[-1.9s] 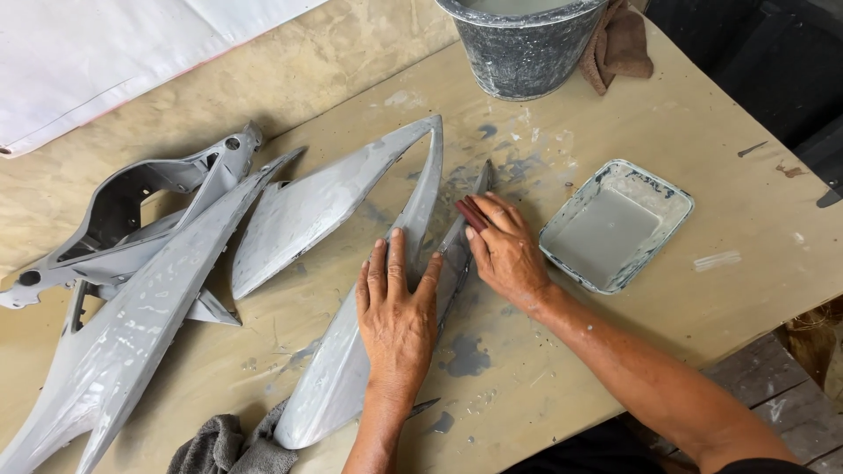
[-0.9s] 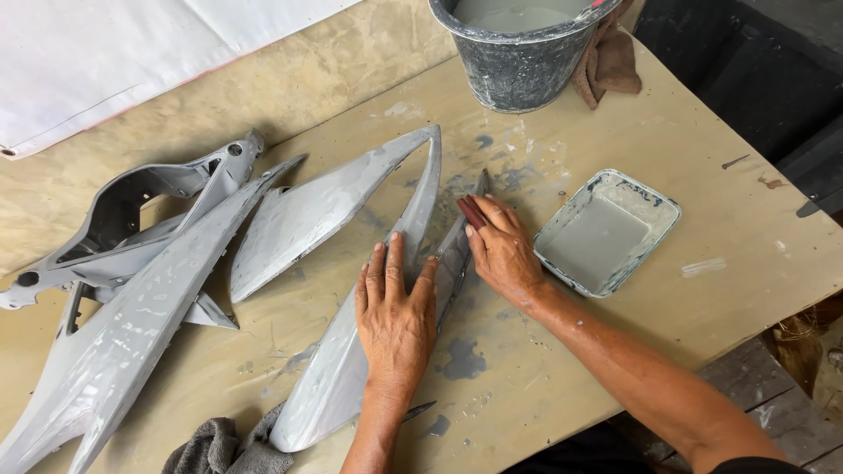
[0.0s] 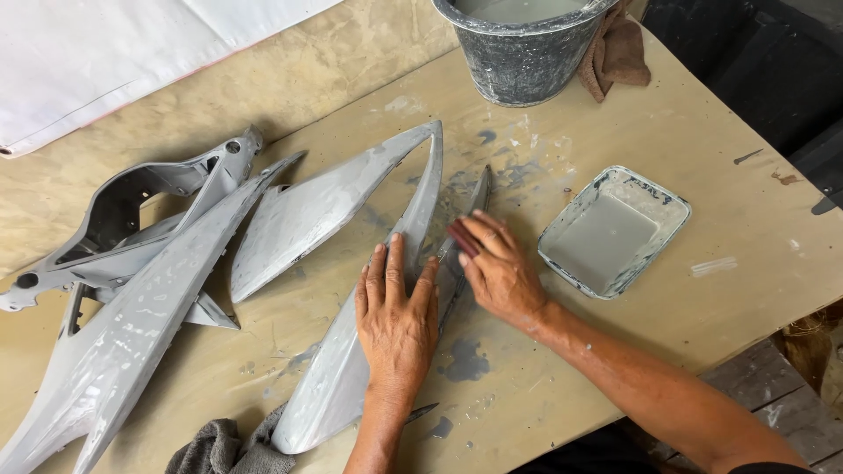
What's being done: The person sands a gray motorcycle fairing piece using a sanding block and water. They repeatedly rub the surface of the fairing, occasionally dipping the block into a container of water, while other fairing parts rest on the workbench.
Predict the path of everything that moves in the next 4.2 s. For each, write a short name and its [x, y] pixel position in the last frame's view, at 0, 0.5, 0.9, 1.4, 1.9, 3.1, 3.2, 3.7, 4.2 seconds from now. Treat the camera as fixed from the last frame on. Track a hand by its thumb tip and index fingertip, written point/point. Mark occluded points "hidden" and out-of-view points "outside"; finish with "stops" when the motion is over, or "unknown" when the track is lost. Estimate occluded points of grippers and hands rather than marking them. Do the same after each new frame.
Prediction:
dark red sanding block: [464, 238] [458, 255] [459, 253] [464, 240] [468, 227] [472, 224] [474, 213] [484, 193] [485, 186]
left hand: [431, 283]/[433, 261] [433, 282]/[435, 259] [434, 282]/[434, 260] [433, 282]/[435, 259] [434, 285]/[424, 249] [412, 282]/[373, 252] stops
right hand: [463, 252]/[458, 238] [453, 270]/[447, 252] [454, 268]/[448, 249] [462, 255]/[457, 236] [467, 241]/[465, 228] [468, 243]/[467, 222] [474, 233]/[475, 221] [479, 212]/[481, 203] [482, 202]/[480, 187]

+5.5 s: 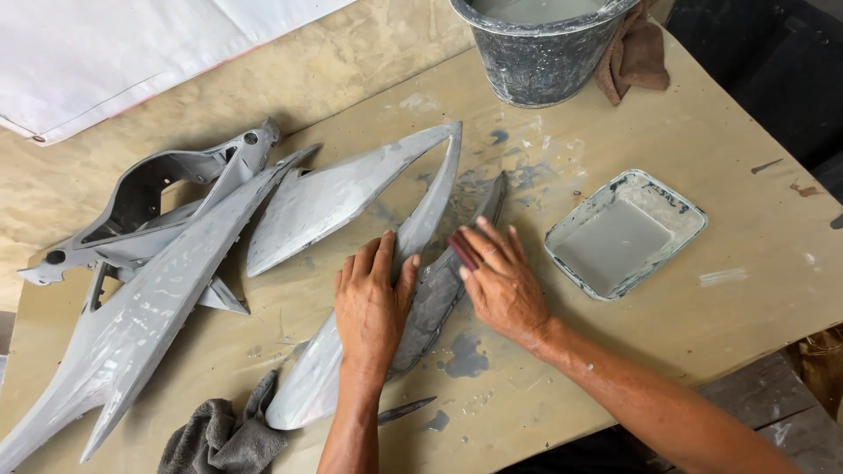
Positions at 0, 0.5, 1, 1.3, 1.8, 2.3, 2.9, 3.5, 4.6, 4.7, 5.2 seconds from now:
dark red sanding block: [464, 252] [452, 258] [459, 250] [447, 264] [441, 273] [444, 253] [441, 246] [437, 248] [451, 262] stops
left hand: [418, 256]/[391, 235] [411, 245]/[392, 226] [407, 280]/[380, 243] [411, 281]/[381, 243] [413, 284]/[379, 244] [411, 285]/[378, 247] [413, 286]/[379, 246] [412, 285]/[377, 247] [400, 277]/[375, 241] stops
right hand: [465, 268]/[463, 253] [455, 273]/[448, 252] [461, 264]/[455, 247] [446, 282]/[438, 261] [438, 290]/[431, 269] [443, 267]/[440, 253] [451, 258]/[449, 248] [443, 259]/[467, 265] [453, 279]/[446, 255] stops

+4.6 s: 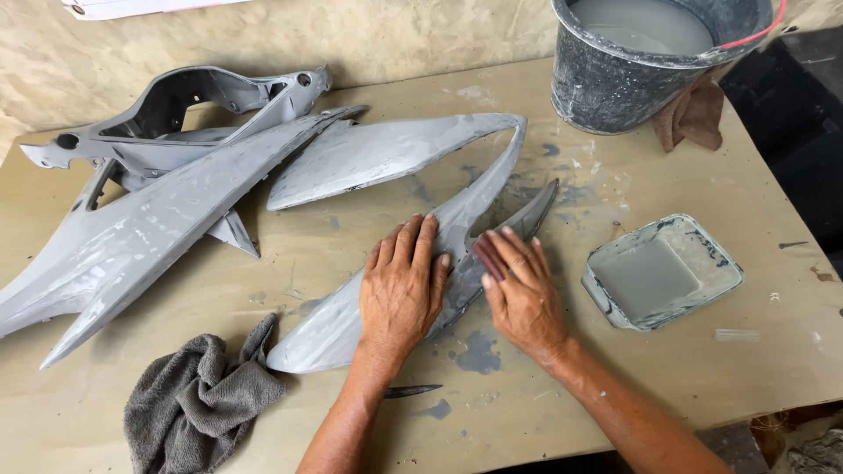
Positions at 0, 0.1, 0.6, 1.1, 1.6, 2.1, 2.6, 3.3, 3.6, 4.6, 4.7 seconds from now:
dark red sanding block: [490, 257] [495, 252] [491, 256] [505, 244] [483, 258] [498, 245] [485, 257] [485, 259] [509, 240] [516, 238] [522, 233]
right hand: [489, 273]/[485, 248] [493, 267]/[489, 246] [490, 271]/[484, 249] [500, 260]/[498, 237] [477, 275]/[471, 252] [491, 263]/[489, 236] [481, 271]/[476, 252] [480, 275]/[474, 250] [504, 253]/[500, 239] [512, 252]/[508, 234] [516, 247]/[513, 228]

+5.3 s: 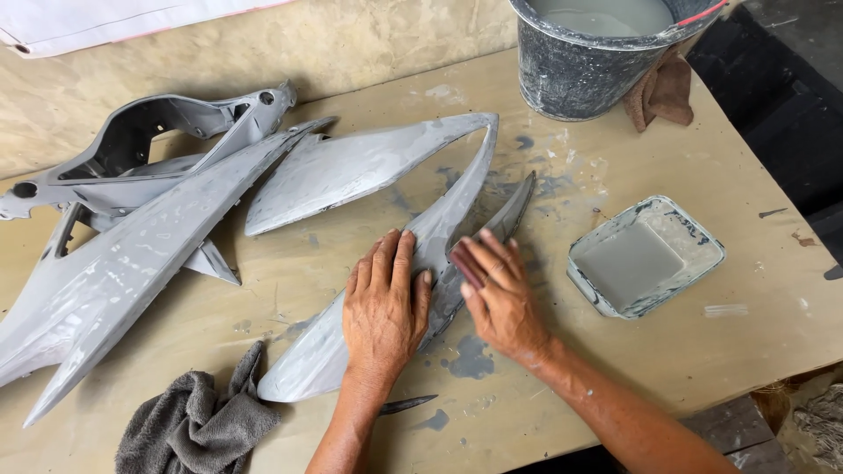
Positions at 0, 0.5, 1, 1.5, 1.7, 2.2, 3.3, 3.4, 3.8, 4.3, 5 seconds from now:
right hand: [466, 280]/[457, 259] [462, 273]/[454, 250] [459, 281]/[448, 257] [458, 274]/[449, 252] [458, 273]/[448, 253] [460, 281]/[449, 260] [460, 270]/[451, 251] [462, 273]/[451, 255] [462, 280]/[452, 259] [471, 269]/[462, 252] [475, 267]/[470, 248]

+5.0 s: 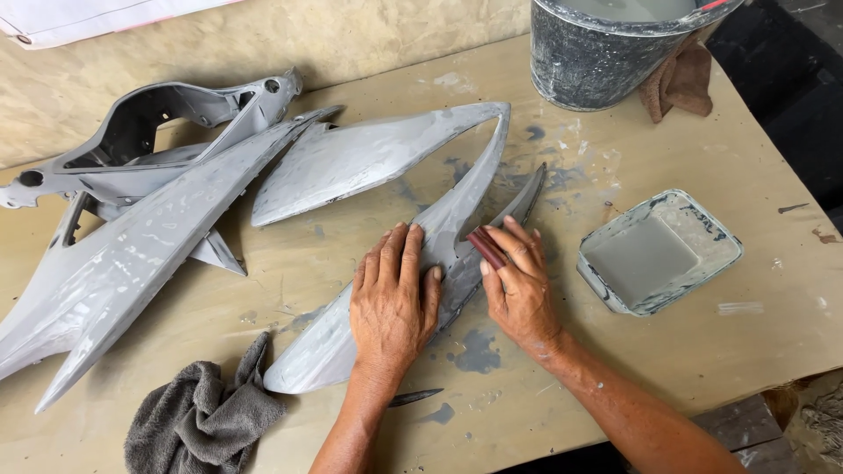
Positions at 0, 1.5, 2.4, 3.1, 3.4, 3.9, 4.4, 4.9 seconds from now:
dark red sanding block: [486, 248] [477, 262] [498, 240] [632, 245] [630, 248] [629, 228] [449, 259] [440, 275]
left hand: [436, 267]/[417, 225] [437, 268]/[416, 228] [436, 271]/[417, 228] [556, 295]/[554, 259] [662, 301]/[621, 283] [616, 322]/[606, 295] [378, 266]/[369, 239] [358, 258]/[371, 242]
right hand: [482, 262]/[477, 242] [472, 276]/[463, 257] [496, 252]/[490, 240] [633, 255]/[642, 259] [638, 272]/[643, 269] [634, 242]/[640, 244] [447, 275]/[435, 247] [438, 286]/[421, 260]

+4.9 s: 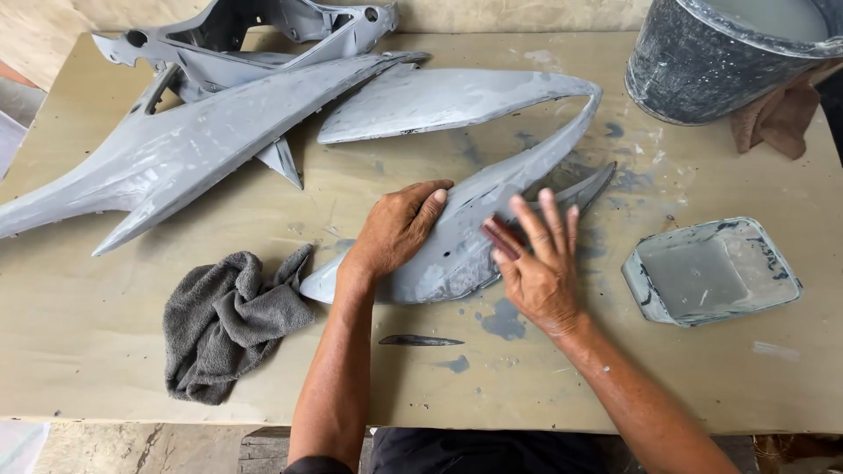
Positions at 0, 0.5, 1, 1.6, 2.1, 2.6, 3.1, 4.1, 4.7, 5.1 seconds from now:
dark red sanding block: [503, 237] [468, 254] [453, 261] [456, 255] [438, 272] [460, 251] [484, 235] [505, 220] [465, 242] [497, 228]
left hand: [441, 192]/[451, 184] [436, 195]/[454, 190] [433, 195]/[453, 191] [433, 196]/[451, 193] [433, 198]/[453, 194] [434, 197]/[453, 194] [438, 198]/[458, 195] [443, 199]/[461, 197] [443, 201]/[460, 201] [452, 208]/[460, 200]
right hand: [498, 248]/[490, 218] [466, 265]/[448, 237] [451, 273]/[434, 248] [453, 265]/[438, 239] [437, 282]/[421, 261] [458, 262]/[441, 238] [482, 246]/[468, 217] [501, 236]/[490, 203] [460, 250]/[462, 241] [492, 241]/[487, 216]

